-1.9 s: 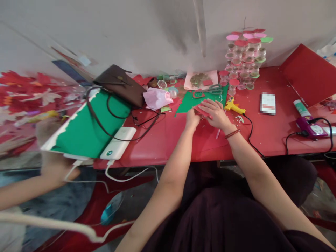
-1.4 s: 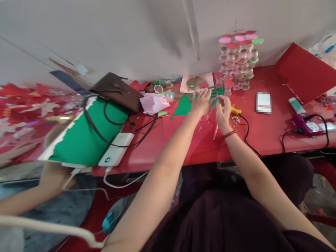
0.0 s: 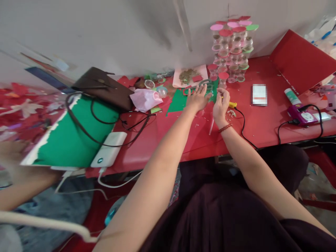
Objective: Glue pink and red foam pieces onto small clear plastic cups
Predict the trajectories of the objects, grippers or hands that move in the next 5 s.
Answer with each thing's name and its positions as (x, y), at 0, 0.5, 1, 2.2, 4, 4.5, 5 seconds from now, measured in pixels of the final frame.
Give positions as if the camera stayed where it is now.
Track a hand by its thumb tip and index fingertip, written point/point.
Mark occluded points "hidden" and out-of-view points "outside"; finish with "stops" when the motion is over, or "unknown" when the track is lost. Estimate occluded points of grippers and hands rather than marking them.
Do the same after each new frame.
clear plastic cup with red foam ends: (207, 97) (209, 96) (198, 106) (196, 105) (194, 102) (198, 102) (191, 103)
left hand: (212, 96)/(208, 86) (211, 93)/(207, 84) (175, 95)/(177, 93) (192, 102)/(197, 100) (187, 99)/(188, 99) (191, 105)/(190, 93) (184, 98)/(187, 93)
right hand: (219, 94)/(216, 85) (219, 93)/(215, 86) (207, 106)/(199, 96) (201, 98)/(200, 99) (196, 102)/(201, 106) (200, 101)/(205, 106) (201, 95)/(203, 104)

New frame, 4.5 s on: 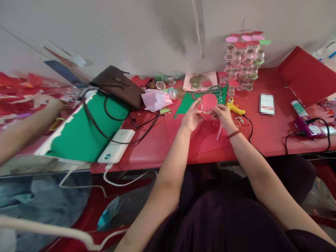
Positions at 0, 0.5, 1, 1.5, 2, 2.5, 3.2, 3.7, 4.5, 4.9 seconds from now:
clear plastic cup with red foam ends: (208, 107) (201, 107) (204, 108) (205, 110) (206, 112) (205, 114) (206, 111) stops
left hand: (202, 109)/(201, 97) (196, 102)/(199, 98) (201, 107)/(198, 93) (203, 111)/(200, 94) (203, 113)/(202, 93) (203, 116)/(201, 94) (204, 112)/(200, 94) (202, 110)/(196, 92) (204, 111)/(198, 94) (205, 114)/(202, 96)
right hand: (210, 106)/(215, 111) (213, 100)/(214, 109) (209, 102)/(212, 110) (210, 102)/(213, 109) (212, 103)/(216, 110) (213, 98)/(214, 110) (215, 97)/(215, 108) (210, 102)/(213, 110) (211, 101)/(212, 108) (209, 105)/(212, 109)

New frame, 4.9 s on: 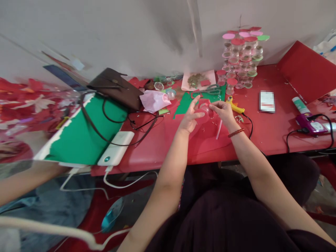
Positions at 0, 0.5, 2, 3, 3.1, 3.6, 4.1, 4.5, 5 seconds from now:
clear plastic cup with red foam ends: (203, 111) (204, 112) (201, 110) (205, 105) (206, 104) (206, 104) (203, 104) stops
left hand: (203, 114)/(200, 95) (203, 115)/(199, 93) (196, 107)/(198, 93) (202, 103)/(198, 111) stops

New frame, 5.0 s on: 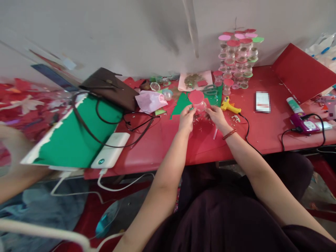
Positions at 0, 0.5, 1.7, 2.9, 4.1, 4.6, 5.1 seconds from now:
clear plastic cup with red foam ends: (198, 102) (203, 103) (182, 101) (187, 102) (200, 104) (191, 103) (196, 104)
scissors with gray-green handles: (209, 90) (209, 90) (204, 89) (219, 110) (232, 114) (223, 114) (220, 117)
left hand: (197, 107)/(194, 105) (193, 106)/(192, 100) (175, 103)/(178, 103) (175, 100)/(188, 100) (193, 102)/(196, 103) (184, 103)/(186, 103) (190, 105)/(192, 104)
right hand: (203, 108)/(206, 112) (207, 106)/(209, 109) (212, 91)/(209, 89) (221, 99)/(215, 108) (224, 111)/(225, 107) (217, 113)/(219, 109) (215, 117)/(219, 111)

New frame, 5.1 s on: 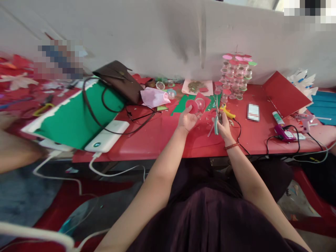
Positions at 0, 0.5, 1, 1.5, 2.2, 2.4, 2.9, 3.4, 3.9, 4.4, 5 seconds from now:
scissors with gray-green handles: (217, 118) (209, 116) (212, 117) stops
right hand: (212, 118)/(216, 113) (206, 123)/(208, 116) (209, 120)/(209, 116) (210, 120)/(210, 116) (209, 121)/(209, 117) (209, 121)/(209, 118) (212, 119)/(212, 119) (212, 119)/(213, 119) (210, 120)/(210, 119) stops

